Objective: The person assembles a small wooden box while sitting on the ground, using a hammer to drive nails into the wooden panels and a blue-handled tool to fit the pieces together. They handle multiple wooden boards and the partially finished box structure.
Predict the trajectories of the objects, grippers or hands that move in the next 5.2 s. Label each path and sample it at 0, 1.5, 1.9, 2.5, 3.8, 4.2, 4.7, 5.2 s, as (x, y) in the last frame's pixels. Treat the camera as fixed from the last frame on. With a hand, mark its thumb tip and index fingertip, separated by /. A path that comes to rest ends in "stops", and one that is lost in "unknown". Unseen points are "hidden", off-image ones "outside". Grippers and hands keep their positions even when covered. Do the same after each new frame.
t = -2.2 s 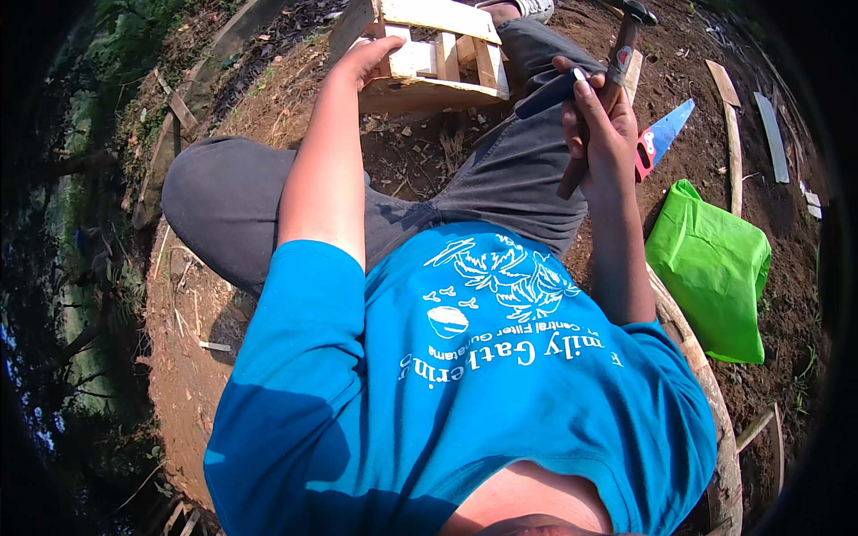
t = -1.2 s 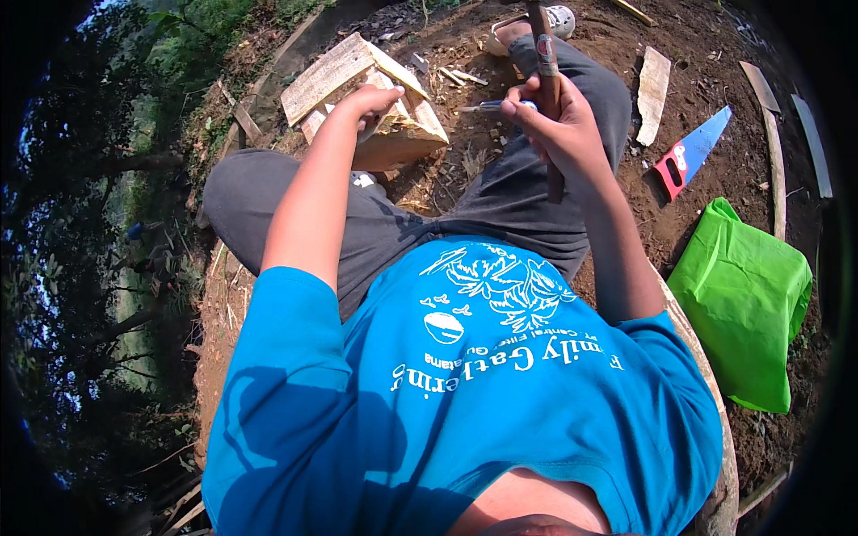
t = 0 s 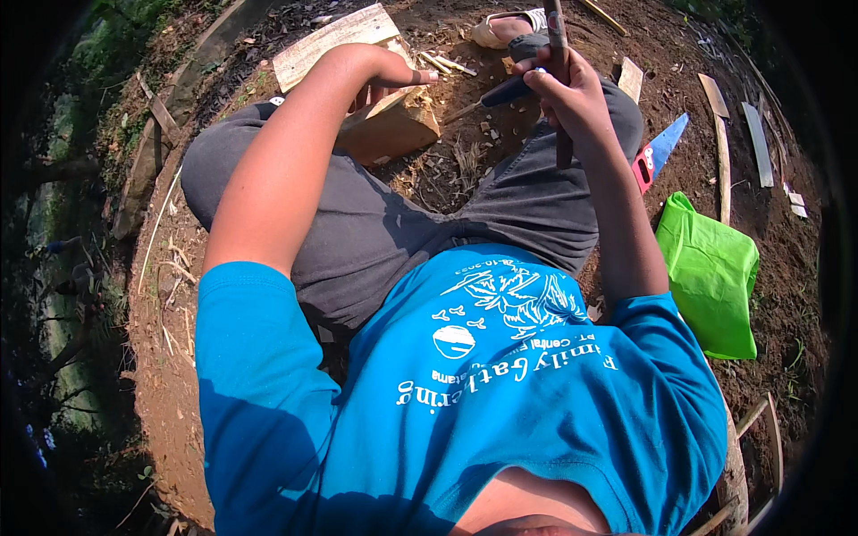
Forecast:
wooden slatted box: (373, 91) (384, 124) (374, 105) (357, 120) (356, 142) stops
wooden-handled hammer: (560, 67) hidden (624, 22) hidden hidden (549, 175) stops
blue-handled chisel: (501, 94) hidden hidden (518, 56) (494, 120) (489, 120) (493, 117) (499, 111)
left hand: (440, 87)/(383, 94) (391, 96)/(374, 91) (387, 130)/(379, 100) (383, 174)/(377, 146) (500, 139)/(485, 111) (494, 125)/(491, 119) (490, 127)/(492, 120) (494, 119)/(500, 111)

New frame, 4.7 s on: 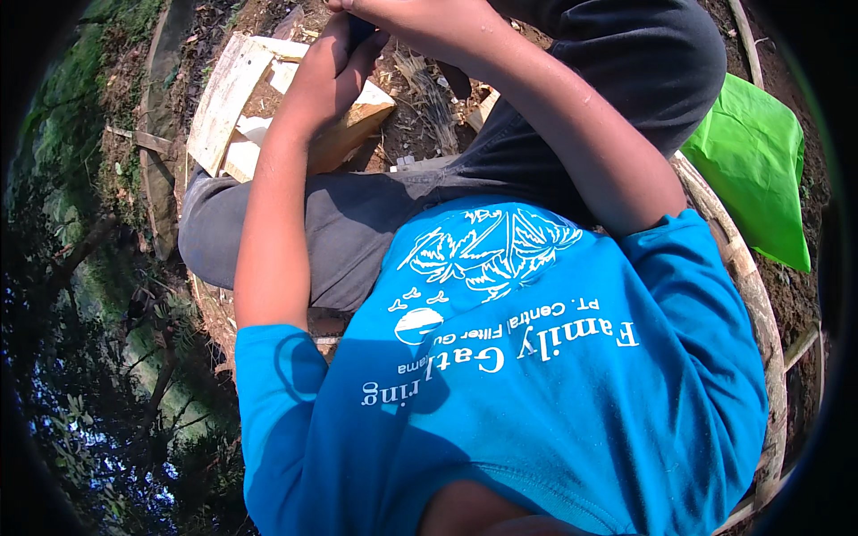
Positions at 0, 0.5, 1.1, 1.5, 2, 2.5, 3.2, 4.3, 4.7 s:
wooden-handled hammer: (453, 78) (453, 73) (516, 100) (495, 56) (506, 43) (493, 57) (548, 32) (492, 44) (470, 63)
blue-handled chisel: (359, 32) (356, 25) (363, 33) (361, 44) (377, 41) (387, 43) (375, 44) (363, 44) (368, 61)
left hand: (373, 39)/(376, 28) (370, 30)/(377, 15) (383, 43)/(369, 22) (379, 62)/(361, 22) (393, 59)/(382, 29) (395, 62)/(381, 30) (400, 46)/(393, 10) (387, 51)/(377, 47) (395, 62)/(380, 58)
right hand: outside outside (456, 9)/(442, 23) (484, 91)/(449, 63) (498, 83)/(465, 57) (506, 63)/(484, 55) (533, 36)/(505, 30) (477, 71)/(465, 71) (468, 92)/(472, 91)

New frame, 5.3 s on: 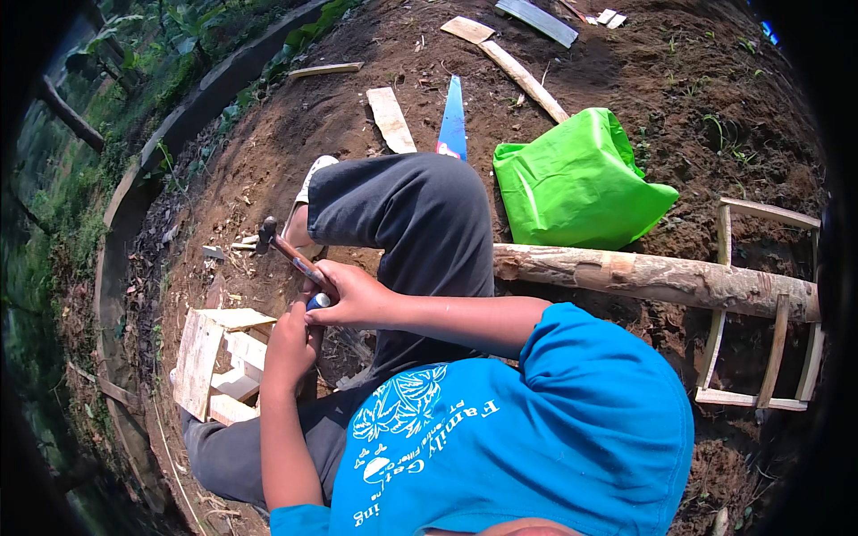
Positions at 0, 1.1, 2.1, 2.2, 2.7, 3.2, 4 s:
wooden slatted box: (235, 364) (235, 364) (235, 364) (235, 364) (235, 364) (233, 356) (243, 327)
wooden-handled hammer: (307, 268) (364, 269) (335, 282) (351, 261) (336, 283) (329, 277) (335, 274)
blue-handled chisel: (316, 306) (285, 287) (290, 288) (285, 288) (269, 285) (342, 283) (344, 267)
left hand: (316, 325)/(307, 297) (299, 276)/(293, 257) (303, 285)/(295, 275) (301, 284)/(292, 274) (286, 280)/(281, 275) (285, 371)/(247, 361) (188, 354)/(204, 349)
right hand: (309, 319)/(312, 288) (351, 268)/(342, 260) (338, 286)/(325, 273) (340, 272)/(326, 263) (317, 303)/(311, 280) (315, 314)/(315, 288) (308, 294)/(313, 267)

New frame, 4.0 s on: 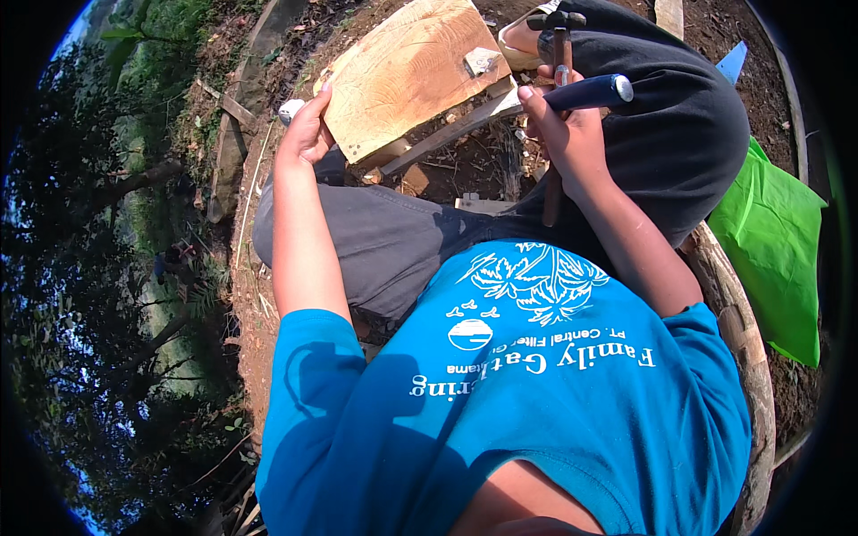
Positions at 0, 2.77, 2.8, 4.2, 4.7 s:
wooden slatted box: (409, 87) (436, 105) (435, 103) (440, 196) (469, 253)
wooden-handled hammer: (562, 94) (408, 54) (411, 56) hidden hidden
blue-handled chisel: (576, 95) (409, 65) (412, 67) (487, 182) (543, 213)
left hand: (331, 84)/(353, 87) (350, 184)/(354, 184) (346, 181)/(351, 181) (338, 231)/(344, 231) (392, 351)/(393, 354)
right hand: (521, 89)/(539, 70) (422, 77)/(427, 57) (423, 80)/(428, 60) (498, 218)/(506, 199) (536, 263)/(552, 256)

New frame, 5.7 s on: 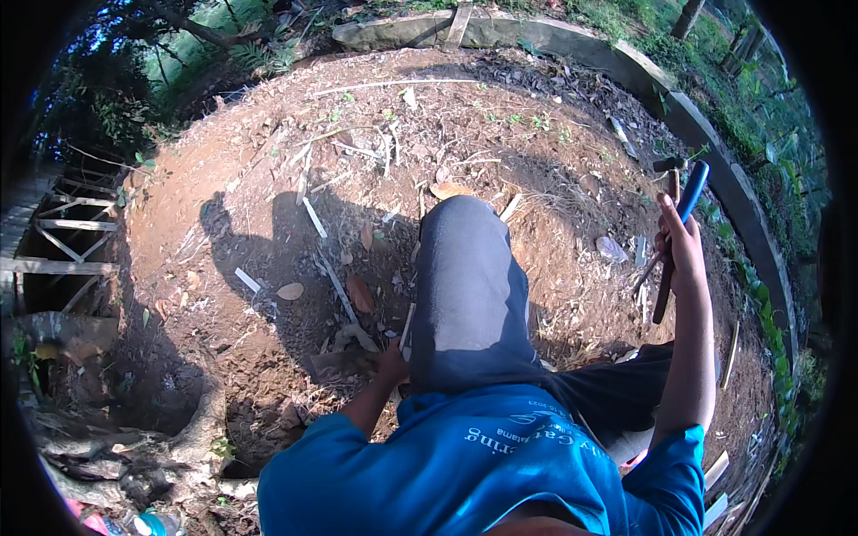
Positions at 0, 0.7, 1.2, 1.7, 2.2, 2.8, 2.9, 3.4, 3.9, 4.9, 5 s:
wooden-handled hammer: (669, 241) (652, 250) (662, 264) (652, 293) (643, 302) (648, 301) (650, 302) (668, 302) (705, 345) (624, 327) (632, 310)
blue-handled chisel: (684, 208) (670, 203) (689, 219) (649, 273) (637, 279) hidden hidden hidden (715, 336) (612, 361) (617, 349)
flat wooden plank panel: (406, 332) (397, 277) (487, 263) (551, 253) (532, 290) (572, 289) (584, 281) (607, 276) (615, 309) (477, 285) (485, 262)
left hand: (415, 354)/(401, 339) (384, 284)/(371, 268) (308, 132)/(304, 111) (541, 260)/(543, 232) (514, 299)/(529, 274) (542, 296)/(569, 275) (549, 292)/(576, 273) (564, 291)/(603, 268) (572, 361)/(649, 336) (511, 356)/(543, 283) (542, 320)/(571, 252)
right hand: (666, 196)/(657, 204) (671, 189)/(662, 194) (692, 197)/(689, 203) (685, 222)/(678, 228) (668, 218)/(664, 219) (673, 215)/(668, 219) (680, 215)/(674, 218) (705, 226)/(699, 226) (688, 337)/(705, 309) (573, 382)/(600, 334) (575, 365)/(603, 328)

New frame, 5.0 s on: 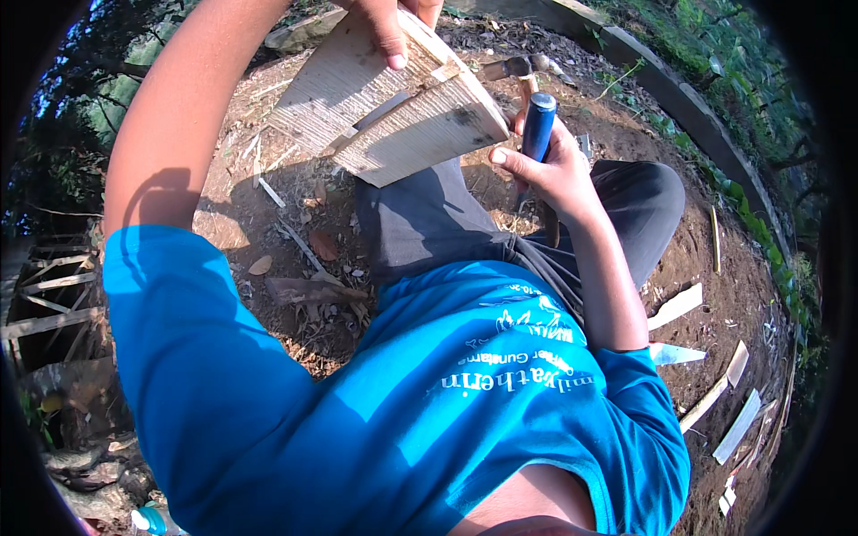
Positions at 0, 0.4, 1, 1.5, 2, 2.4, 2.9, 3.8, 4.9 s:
wooden-handled hammer: (528, 96) (553, 111) (538, 161) (661, 170) (662, 375) (610, 343) (592, 339) (581, 338) (581, 348)
blue-handled chisel: (535, 139) (552, 129) (536, 139) (674, 148) (689, 357) (597, 345) (580, 344) (569, 345) (568, 351)
flat wooden plank panel: (389, 105) (426, 87) (428, 96) (470, 95) (521, 134) (498, 165) (497, 183) (488, 193) (501, 186)
left hand: (398, 62)/(417, 32) (345, 12)/(348, 6) (366, 73)/(362, 59) (427, 66)/(400, 44) (527, 128)/(534, 97) (496, 180)/(508, 155) (479, 201)/(494, 175) (493, 201)/(495, 192) (497, 195)/(491, 183)
right hand: (493, 156)/(517, 132) (510, 130)/(536, 118) (508, 139)/(520, 133) (649, 132)/(660, 135) (703, 346)/(688, 347) (587, 341)/(584, 350) (569, 332)/(565, 345) (555, 336)/(553, 347) (555, 340)/(553, 350)

